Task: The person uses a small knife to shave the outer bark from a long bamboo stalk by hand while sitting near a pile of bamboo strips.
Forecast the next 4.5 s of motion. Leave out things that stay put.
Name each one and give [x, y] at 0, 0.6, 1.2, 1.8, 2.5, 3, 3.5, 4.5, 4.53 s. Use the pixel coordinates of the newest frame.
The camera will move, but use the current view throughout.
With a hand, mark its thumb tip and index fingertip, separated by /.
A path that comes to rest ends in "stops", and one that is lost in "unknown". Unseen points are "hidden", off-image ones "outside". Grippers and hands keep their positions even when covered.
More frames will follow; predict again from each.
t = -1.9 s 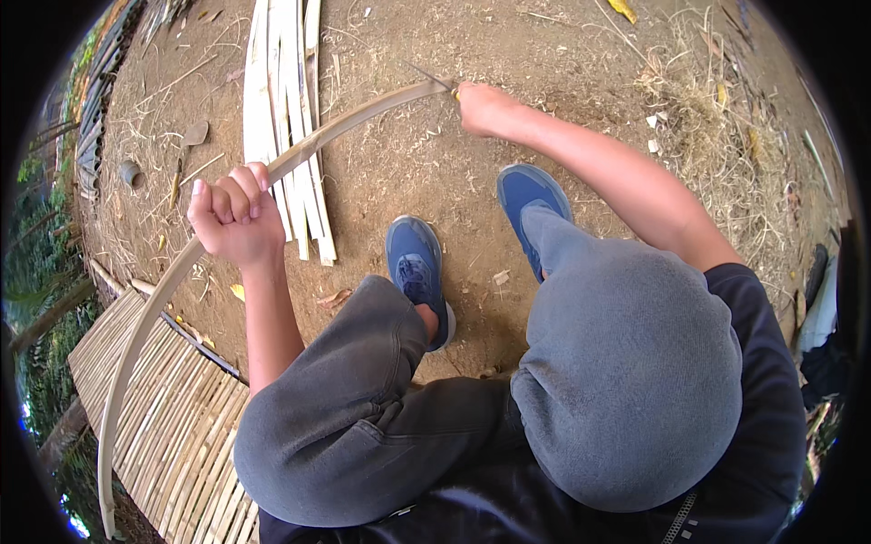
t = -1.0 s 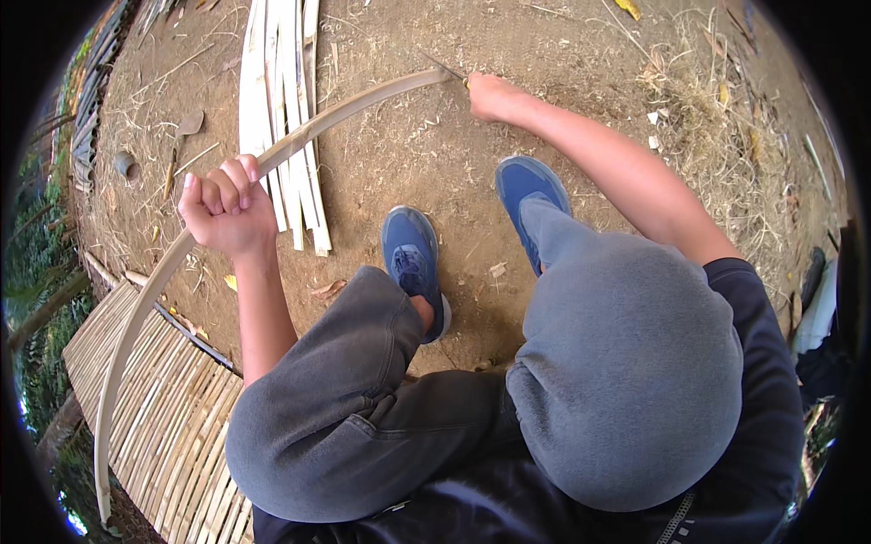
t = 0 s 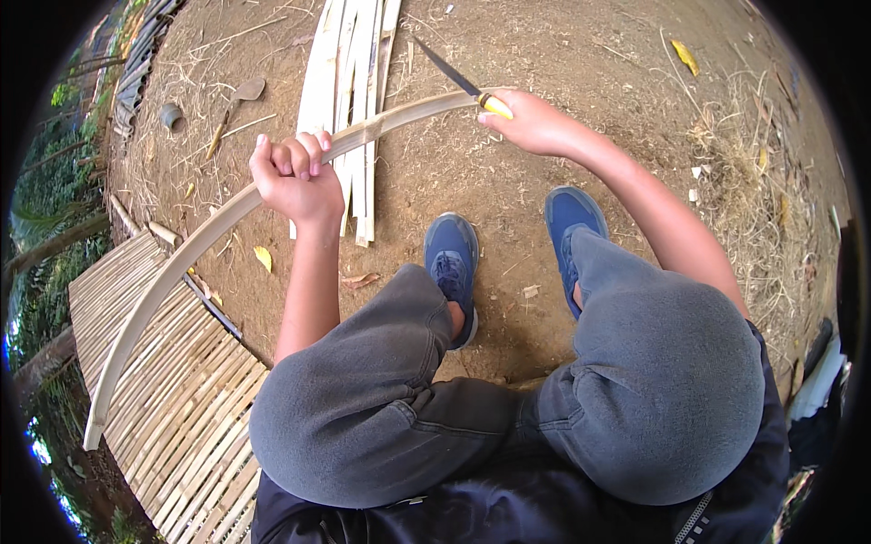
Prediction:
long bamboo strip: [335, 144] [363, 145] [363, 139] [381, 143] [382, 141] [385, 143] [399, 141] [401, 144] [409, 146]
small yellow-handled knife: [471, 90] [421, 129] [451, 108] [434, 122] [438, 113] [463, 115] [466, 122] [477, 122] [493, 119]
left hand: [262, 140]/[281, 175] [287, 153]/[302, 186] [286, 140]/[301, 177] [297, 148]/[312, 191] [302, 150]/[313, 190] [310, 156]/[318, 198] [319, 146]/[328, 191] [325, 152]/[345, 195] [342, 155]/[357, 199]
right hand: [484, 117]/[491, 107] [455, 148]/[477, 148] [456, 136]/[472, 132] [464, 149]/[478, 148] [463, 137]/[480, 135] [482, 143]/[497, 143] [488, 141]/[505, 143] [503, 148]/[524, 147] [508, 147]/[529, 146]

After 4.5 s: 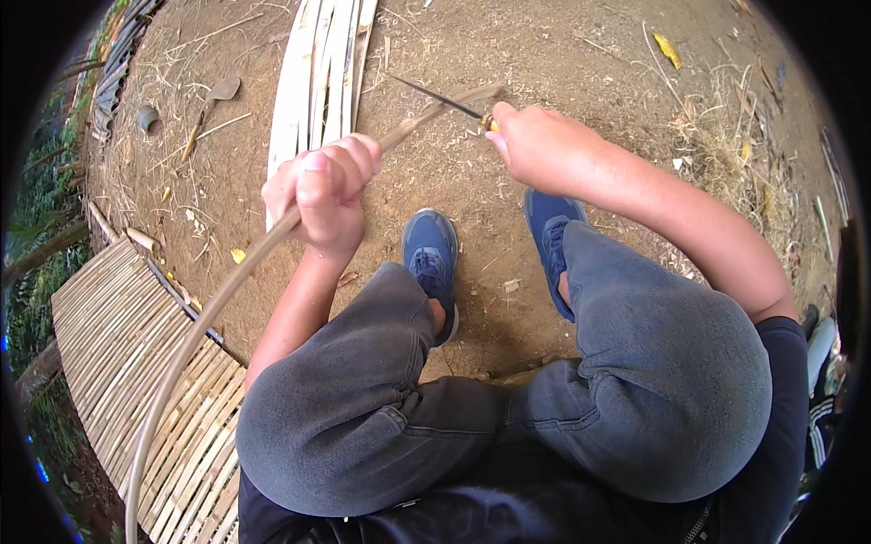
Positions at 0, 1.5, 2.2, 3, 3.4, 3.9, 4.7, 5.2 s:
long bamboo strip: [385, 143] [380, 139] [329, 139] [343, 140] [347, 137] [357, 141] [339, 138] [333, 135]
small yellow-handled knife: [471, 113] [477, 115] [483, 101] [480, 103] [522, 99] [502, 104] [513, 98] [515, 92]
left hand: [315, 154]/[332, 199] [299, 135]/[303, 185] [252, 140]/[265, 181] [263, 144]/[275, 187] [265, 154]/[277, 187] [276, 161]/[286, 195] [256, 148]/[267, 185] [249, 140]/[266, 177]
right hand: [486, 141]/[507, 140] [482, 128]/[493, 126] [473, 128]/[485, 128] [485, 124]/[497, 126] [507, 132]/[506, 120] [511, 133]/[506, 116] [500, 126]/[504, 123] [513, 121]/[513, 117]

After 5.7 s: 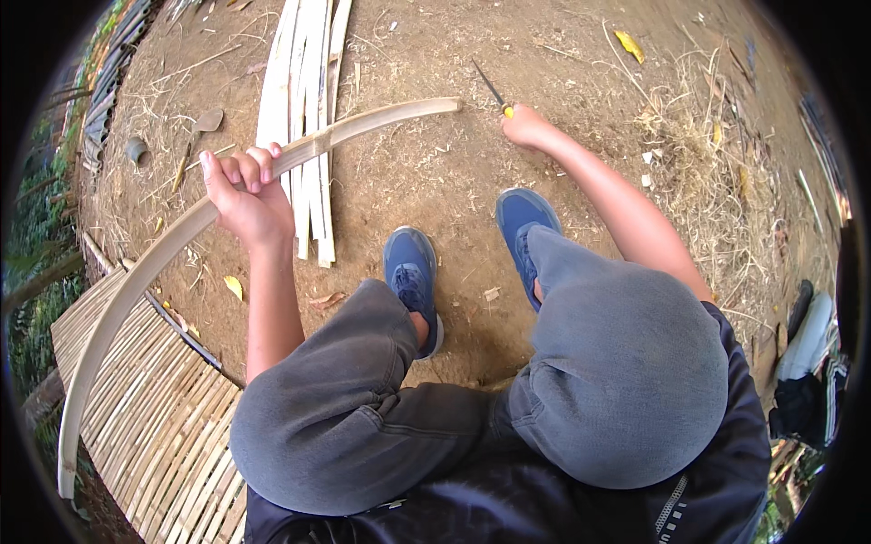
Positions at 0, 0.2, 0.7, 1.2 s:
long bamboo strip: [284, 159] [277, 160] [273, 162] [241, 164]
small yellow-handled knife: [501, 101] [498, 119] [487, 182] [487, 182]
left hand: [205, 158]/[232, 184] [189, 170]/[227, 182] [182, 177]/[227, 182] [163, 168]/[195, 158]
right hand: [503, 122]/[511, 125] [504, 141]/[515, 142] [445, 124]/[442, 89] [446, 151]/[438, 130]

